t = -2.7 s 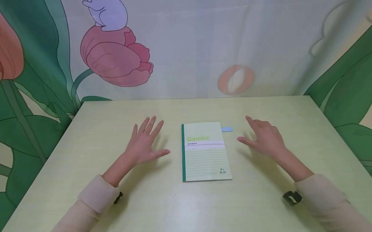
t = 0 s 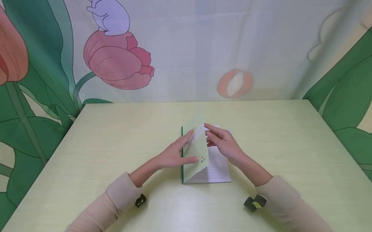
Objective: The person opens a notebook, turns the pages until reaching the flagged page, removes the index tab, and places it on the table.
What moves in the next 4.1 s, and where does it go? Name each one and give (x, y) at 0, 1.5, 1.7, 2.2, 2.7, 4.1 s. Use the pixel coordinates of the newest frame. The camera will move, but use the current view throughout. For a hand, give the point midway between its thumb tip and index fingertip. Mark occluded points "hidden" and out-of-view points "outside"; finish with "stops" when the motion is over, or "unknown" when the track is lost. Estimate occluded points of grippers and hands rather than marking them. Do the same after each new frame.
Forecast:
green-covered lined notebook: (201, 153) (187, 153) (185, 153) (182, 153) stops
left hand: (194, 140) (156, 136) (152, 137) (146, 143) (145, 145) (147, 142)
right hand: (203, 128) (209, 149) (209, 152) (200, 153) (185, 150) (203, 145)

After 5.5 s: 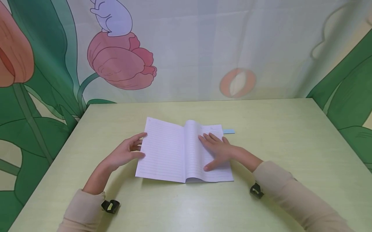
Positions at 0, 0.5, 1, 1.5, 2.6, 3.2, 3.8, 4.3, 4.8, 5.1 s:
left hand: (150, 141) (150, 142) (150, 142) (153, 141) (153, 150) (153, 150) (152, 146) (155, 139) (152, 127) (157, 140)
right hand: (200, 148) (192, 147) (179, 144) (168, 157) (209, 138) (213, 137) (207, 138) (194, 140) (174, 147) (172, 152)

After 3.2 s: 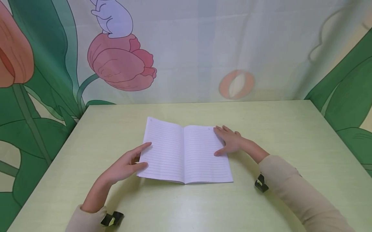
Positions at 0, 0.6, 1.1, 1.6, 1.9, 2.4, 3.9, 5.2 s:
left hand: (153, 151) (152, 147) (154, 140) (152, 128) (156, 141) (154, 147) (156, 147) (155, 133)
right hand: (212, 138) (207, 139) (193, 141) (173, 148) (172, 153) (202, 138) (212, 132) (175, 139)

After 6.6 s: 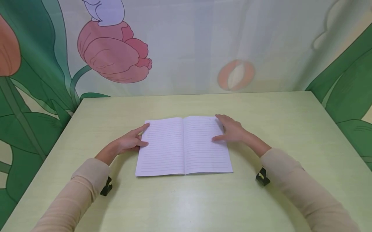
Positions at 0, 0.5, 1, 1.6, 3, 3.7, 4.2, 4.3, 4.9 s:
right hand: (212, 126) (213, 128) (213, 123) (205, 121) (170, 133) (195, 127) (211, 125) (212, 126) (211, 121)

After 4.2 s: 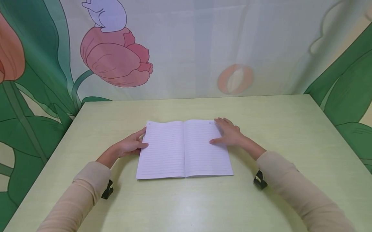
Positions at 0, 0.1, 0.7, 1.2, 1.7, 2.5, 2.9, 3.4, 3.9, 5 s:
right hand: (211, 129) (212, 129) (211, 124) (210, 118) (194, 121) (171, 134) (174, 136) (194, 133) (208, 132) (198, 123)

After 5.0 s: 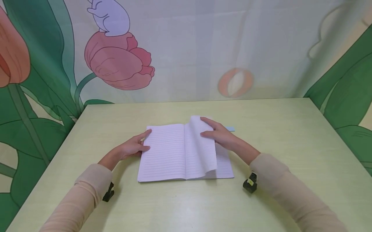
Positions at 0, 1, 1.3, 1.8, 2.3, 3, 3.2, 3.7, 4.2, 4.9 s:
right hand: (199, 125) (173, 161) (176, 165) (184, 149) (208, 133) (210, 133) (209, 132) (203, 129) (187, 134) (166, 157)

